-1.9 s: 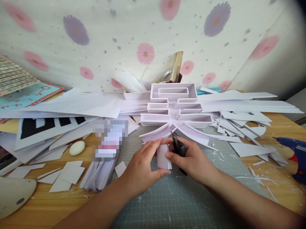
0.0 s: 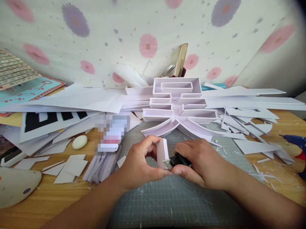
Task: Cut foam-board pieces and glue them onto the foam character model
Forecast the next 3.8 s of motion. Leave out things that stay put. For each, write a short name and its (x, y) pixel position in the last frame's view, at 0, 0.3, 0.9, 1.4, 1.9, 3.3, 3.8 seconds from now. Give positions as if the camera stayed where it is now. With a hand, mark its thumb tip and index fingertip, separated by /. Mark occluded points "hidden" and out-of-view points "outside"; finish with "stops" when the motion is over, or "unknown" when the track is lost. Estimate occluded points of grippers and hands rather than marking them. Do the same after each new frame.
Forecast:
small stack of white foam-board rectangles: (163, 153) (164, 156) (163, 156) (161, 154) (162, 156) (164, 161) (166, 164)
black utility knife: (180, 161) (179, 157) (179, 159) (178, 162) (178, 158) (179, 154) (180, 149)
left hand: (173, 174)/(165, 145) (174, 177)/(166, 148) (172, 176)/(164, 148) (168, 173)/(164, 148) (171, 176)/(164, 149) (172, 182)/(165, 154) (173, 185)/(166, 157)
right hand: (172, 170)/(182, 164) (173, 167)/(182, 161) (172, 169)/(181, 162) (173, 173)/(180, 165) (172, 168)/(181, 162) (173, 164)/(178, 159) (174, 155)/(178, 153)

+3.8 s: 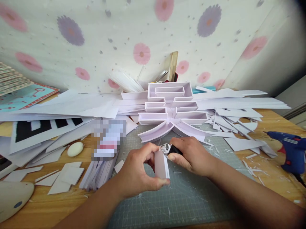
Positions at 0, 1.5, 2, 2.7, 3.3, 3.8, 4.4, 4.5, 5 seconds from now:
small stack of white foam-board rectangles: (162, 165) (160, 165) (161, 166) (158, 156) (166, 165) (170, 184) (164, 163) (160, 155) (159, 157)
black utility knife: (174, 150) (175, 156) (175, 152) (176, 153) (185, 154) (187, 170) (190, 147) (186, 146) (175, 159)
left hand: (169, 185)/(162, 159) (167, 185)/(162, 155) (167, 185)/(163, 155) (159, 167)/(159, 149) (163, 159)/(162, 161) (168, 200)/(179, 178) (171, 187)/(168, 156) (170, 177)/(162, 147) (167, 174)/(159, 145)
right hand: (169, 155)/(173, 154) (167, 164)/(173, 159) (169, 160)/(169, 154) (161, 168)/(171, 160) (176, 170)/(181, 164) (180, 182)/(183, 185) (176, 155)/(175, 155) (175, 151)/(174, 152) (176, 155)/(172, 156)

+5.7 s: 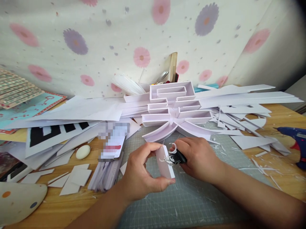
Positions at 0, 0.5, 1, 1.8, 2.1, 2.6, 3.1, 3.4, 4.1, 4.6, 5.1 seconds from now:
black utility knife: (179, 157) (178, 153) (180, 142) (177, 156) (177, 153) (179, 141) (178, 154) (176, 151) (177, 157) (177, 159) (177, 154)
left hand: (173, 180)/(165, 150) (174, 182)/(166, 152) (176, 185)/(167, 154) (173, 184)/(165, 154) (173, 183)/(166, 154) (174, 191)/(166, 158) (173, 186)/(165, 154) (172, 183)/(165, 154) (169, 175)/(163, 152) (170, 176)/(164, 153) (173, 182)/(165, 155)
right hand: (182, 153)/(177, 155) (179, 150)/(174, 150) (178, 146)/(175, 145) (180, 154)/(175, 155) (179, 153)/(174, 152) (179, 145)/(176, 144) (178, 155)/(175, 154) (176, 151)/(174, 149) (178, 159)/(176, 158) (179, 159)/(177, 158) (177, 154)/(176, 154)

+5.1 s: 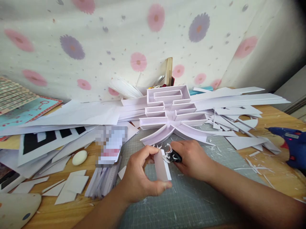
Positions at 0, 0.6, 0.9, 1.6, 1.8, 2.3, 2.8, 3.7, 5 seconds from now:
small stack of white foam-board rectangles: (162, 166) (162, 166) (162, 166) (164, 163) (164, 165) (163, 164) (163, 164) (158, 158) (160, 164)
black utility knife: (175, 156) (173, 153) (176, 145) (182, 160) (181, 163) (180, 164) (172, 176) (180, 157) (175, 162)
left hand: (171, 185)/(163, 158) (170, 187)/(163, 160) (169, 187)/(163, 159) (166, 173)/(162, 153) (168, 176)/(162, 155) (163, 170)/(161, 154) (178, 181)/(163, 146) (164, 167)/(157, 146) (165, 177)/(160, 156)
right hand: (175, 157)/(174, 157) (174, 154)/(172, 154) (173, 147)/(175, 150) (165, 161)/(171, 163) (165, 162)/(169, 164) (159, 160)/(168, 162) (164, 163)/(160, 163) (178, 158)/(177, 159) (177, 159)/(178, 161)

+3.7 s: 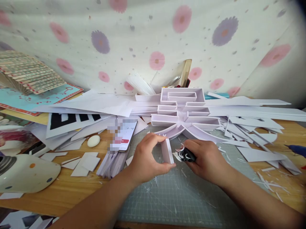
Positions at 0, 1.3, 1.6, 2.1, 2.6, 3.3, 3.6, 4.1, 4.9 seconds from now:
small stack of white foam-board rectangles: (167, 151) (168, 158) (169, 159) (169, 161) (168, 159) (169, 162) stops
black utility knife: (188, 155) (183, 159) (183, 156) (183, 155) (182, 152) (182, 154) (182, 151) (183, 153) (181, 154)
left hand: (171, 161)/(168, 141) (172, 170)/(169, 150) (172, 172)/(169, 152) (171, 173)/(171, 153) (169, 172)/(170, 151) (169, 174)/(170, 153) (169, 174)/(170, 154) (169, 172)/(169, 151) (168, 174)/(169, 153)

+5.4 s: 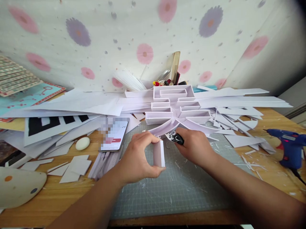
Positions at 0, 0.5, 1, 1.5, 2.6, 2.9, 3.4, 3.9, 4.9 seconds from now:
small stack of white foam-board rectangles: (159, 154) (157, 145) (166, 150) (169, 157) (163, 153) (160, 146) (159, 145) (162, 151) (162, 153)
black utility knife: (177, 138) (175, 143) (182, 139) (183, 141) (182, 162) (187, 148) (176, 153) stops
left hand: (160, 165)/(160, 147) (156, 148)/(157, 138) (158, 140)/(161, 145) (166, 153)/(168, 150) (166, 165)/(172, 147) (170, 162)/(161, 135) (165, 157)/(159, 135) (167, 165)/(162, 141) (167, 167)/(164, 142)
right hand: (178, 141)/(178, 142) (159, 150)/(166, 149) (171, 152)/(175, 149) (174, 158)/(174, 153) (169, 156)/(162, 144) (171, 150)/(168, 141) (169, 144)/(176, 150) stops

